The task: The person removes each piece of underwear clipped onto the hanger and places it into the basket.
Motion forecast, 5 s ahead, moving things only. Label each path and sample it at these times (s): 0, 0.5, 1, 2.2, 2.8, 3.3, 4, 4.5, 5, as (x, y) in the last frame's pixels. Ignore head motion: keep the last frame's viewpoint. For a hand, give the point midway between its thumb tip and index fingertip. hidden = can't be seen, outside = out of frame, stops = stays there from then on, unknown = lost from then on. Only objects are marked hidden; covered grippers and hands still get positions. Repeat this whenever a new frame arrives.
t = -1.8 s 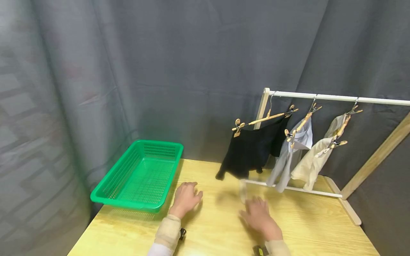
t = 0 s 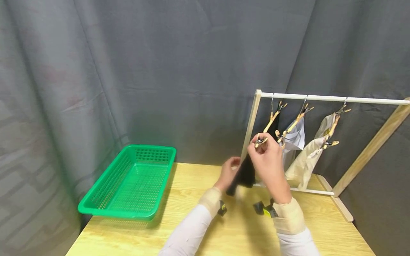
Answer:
black underwear: (246, 174) (252, 168) (256, 171) (241, 210) (220, 213) (228, 209) (229, 193) (222, 191) (222, 194)
wooden clip hanger: (270, 122) (273, 119) (277, 123) (249, 187) (215, 194) (220, 176) (224, 164) (217, 162) (217, 163)
left hand: (245, 164) (245, 164) (245, 163) (220, 162) (205, 153) (187, 155) (187, 158) (181, 153) (181, 156)
right hand: (257, 144) (263, 141) (267, 153) (243, 231) (234, 249) (251, 192) (265, 163) (256, 162) (258, 161)

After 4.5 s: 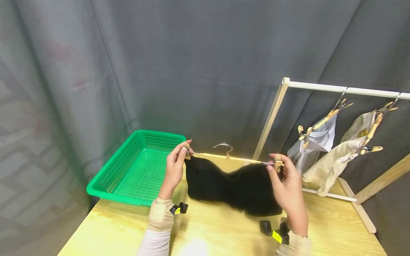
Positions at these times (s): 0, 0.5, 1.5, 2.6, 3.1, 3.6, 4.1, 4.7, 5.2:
black underwear: (232, 188) (231, 191) (232, 187) (242, 193) (247, 196) (248, 196) (247, 197) (246, 198) (245, 200)
wooden clip hanger: (229, 158) (229, 159) (230, 159) (229, 159) (230, 160) (229, 160) (229, 163) (225, 171) (223, 174)
left hand: (190, 145) (190, 148) (192, 150) (191, 149) (192, 148) (194, 146) (198, 148) (225, 174) (222, 177)
right hand: (275, 163) (277, 161) (276, 162) (275, 163) (276, 164) (276, 164) (274, 165) (267, 167) (264, 167)

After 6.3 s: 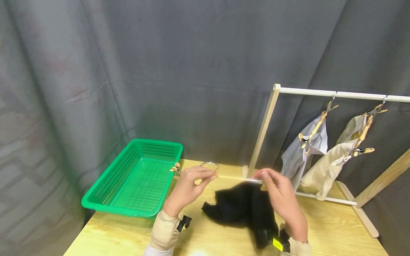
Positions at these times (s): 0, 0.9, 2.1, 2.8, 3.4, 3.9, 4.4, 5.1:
black underwear: (242, 207) (242, 207) (230, 210) (233, 211) (243, 213) (247, 213) (253, 220) (254, 231)
wooden clip hanger: (218, 176) (218, 177) (223, 180) (228, 183) (243, 180) (245, 182) (246, 180) (247, 179)
left hand: (218, 179) (218, 178) (221, 183) (227, 187) (224, 193) (240, 203) (248, 223) (240, 224)
right hand: (263, 175) (265, 175) (233, 181) (232, 189) (249, 186) (252, 186) (253, 186) (255, 186)

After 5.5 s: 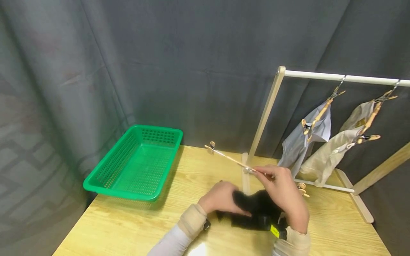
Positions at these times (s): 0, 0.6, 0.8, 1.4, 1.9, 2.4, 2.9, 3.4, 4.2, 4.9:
black underwear: (254, 208) (252, 207) (252, 205) (250, 197) (245, 191) (241, 188) (241, 190) (240, 191) (238, 188) (238, 185)
wooden clip hanger: (247, 168) (245, 165) (248, 161) (247, 156) (243, 156) (240, 157) (238, 160) (238, 163) (230, 160) (230, 158)
left hand: (246, 209) (246, 202) (243, 203) (246, 196) (243, 190) (243, 184) (242, 178) (242, 175) (234, 168) (233, 166)
right hand: (256, 173) (254, 170) (256, 168) (257, 165) (251, 164) (248, 166) (246, 168) (245, 172) (264, 188) (270, 180)

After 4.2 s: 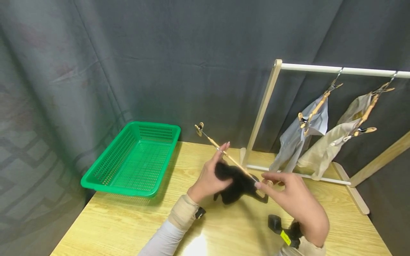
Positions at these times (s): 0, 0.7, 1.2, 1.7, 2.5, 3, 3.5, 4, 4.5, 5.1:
black underwear: (236, 183) (236, 181) (237, 181) (235, 180) (222, 175) (230, 177) (230, 180) (230, 180) (230, 180) (222, 178)
wooden clip hanger: (228, 156) (227, 153) (227, 152) (224, 150) (223, 149) (227, 150) (225, 153) (227, 155) (227, 155) (242, 150)
right hand: (262, 182) (268, 175) (269, 173) (268, 166) (268, 168) (264, 161) (238, 162) (236, 164) (238, 165) (255, 160)

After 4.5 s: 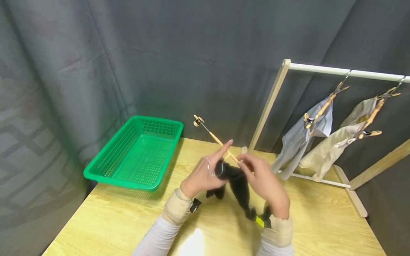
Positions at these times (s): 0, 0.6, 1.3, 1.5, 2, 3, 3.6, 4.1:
black underwear: (233, 178) (224, 175) (206, 176) (195, 172) (175, 142) (147, 140) (149, 156) (149, 156)
wooden clip hanger: (229, 153) (245, 148) (243, 157) (244, 156) (247, 150) stops
left hand: (233, 160) (229, 164) (210, 165) (201, 159) (177, 132) (147, 127) (154, 139) (156, 142)
right hand: (240, 163) (258, 159) (255, 168) (256, 168) (258, 162) stops

